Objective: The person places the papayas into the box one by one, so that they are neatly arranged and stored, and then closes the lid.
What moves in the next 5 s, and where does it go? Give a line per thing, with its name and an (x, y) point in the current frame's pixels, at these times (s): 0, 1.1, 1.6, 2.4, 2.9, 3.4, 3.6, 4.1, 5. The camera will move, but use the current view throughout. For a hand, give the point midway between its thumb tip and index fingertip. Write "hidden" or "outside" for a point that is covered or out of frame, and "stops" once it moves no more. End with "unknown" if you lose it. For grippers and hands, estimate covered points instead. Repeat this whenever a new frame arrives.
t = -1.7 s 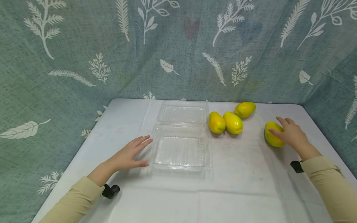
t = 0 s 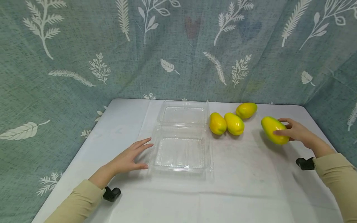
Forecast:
yellow-green papaya: (275, 131) (264, 112) (246, 105) (210, 108) (189, 112) (175, 122) (173, 123) (168, 130) (165, 133)
right hand: (269, 126) (258, 106) (240, 99) (205, 103) (183, 109) (170, 119) (167, 122) (163, 128) (160, 134)

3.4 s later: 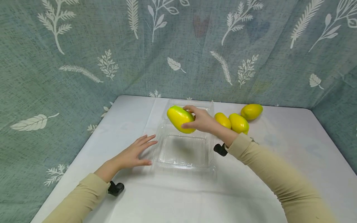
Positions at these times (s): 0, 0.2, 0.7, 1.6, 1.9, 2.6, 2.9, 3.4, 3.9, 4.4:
yellow-green papaya: (181, 120) (179, 121) (174, 128) (170, 131) (169, 132) (170, 134) (170, 133) (172, 137) (176, 141) (176, 141)
right hand: (175, 117) (173, 119) (168, 126) (165, 131) (165, 133) (167, 136) (168, 136) (169, 133) (176, 121) (205, 109)

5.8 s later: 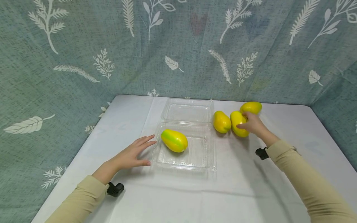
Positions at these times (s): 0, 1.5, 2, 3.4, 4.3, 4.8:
yellow-green papaya: (239, 125) (235, 120) (221, 124) (171, 149) (167, 153) (168, 154)
right hand: (233, 119) (230, 117) (216, 123) (167, 148) (162, 152) (163, 153)

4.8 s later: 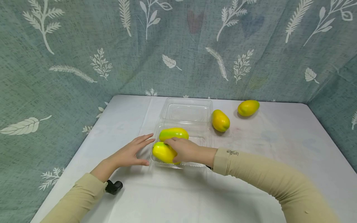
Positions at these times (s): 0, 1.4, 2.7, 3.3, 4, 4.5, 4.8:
yellow-green papaya: (220, 121) (220, 121) (220, 121) (221, 121) (224, 121) (223, 114) (220, 114)
right hand: (162, 152) (188, 116) (212, 113) (214, 117) (217, 116) (217, 110) (213, 111)

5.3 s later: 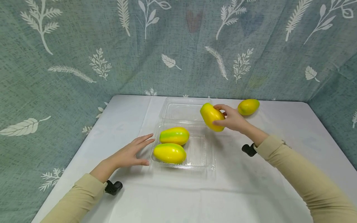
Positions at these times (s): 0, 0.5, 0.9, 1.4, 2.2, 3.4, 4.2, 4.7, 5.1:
yellow-green papaya: (213, 117) (203, 125) (200, 129) (196, 131) (195, 131) (197, 135) stops
right hand: (207, 115) (198, 123) (194, 128) (190, 131) (190, 130) (197, 127) (227, 104) (241, 97) (244, 97)

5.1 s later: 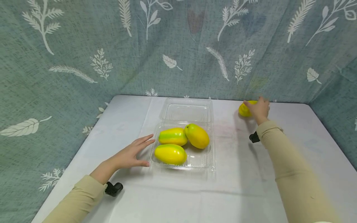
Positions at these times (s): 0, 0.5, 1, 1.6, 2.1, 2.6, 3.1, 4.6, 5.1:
yellow-green papaya: (248, 109) (247, 109) (246, 107) (244, 106) (245, 104) (243, 103) (234, 109) (198, 149) (195, 151)
right hand: (245, 99) (244, 101) (241, 103) (239, 104) (240, 102) (238, 102) (229, 109) (194, 151) (192, 154)

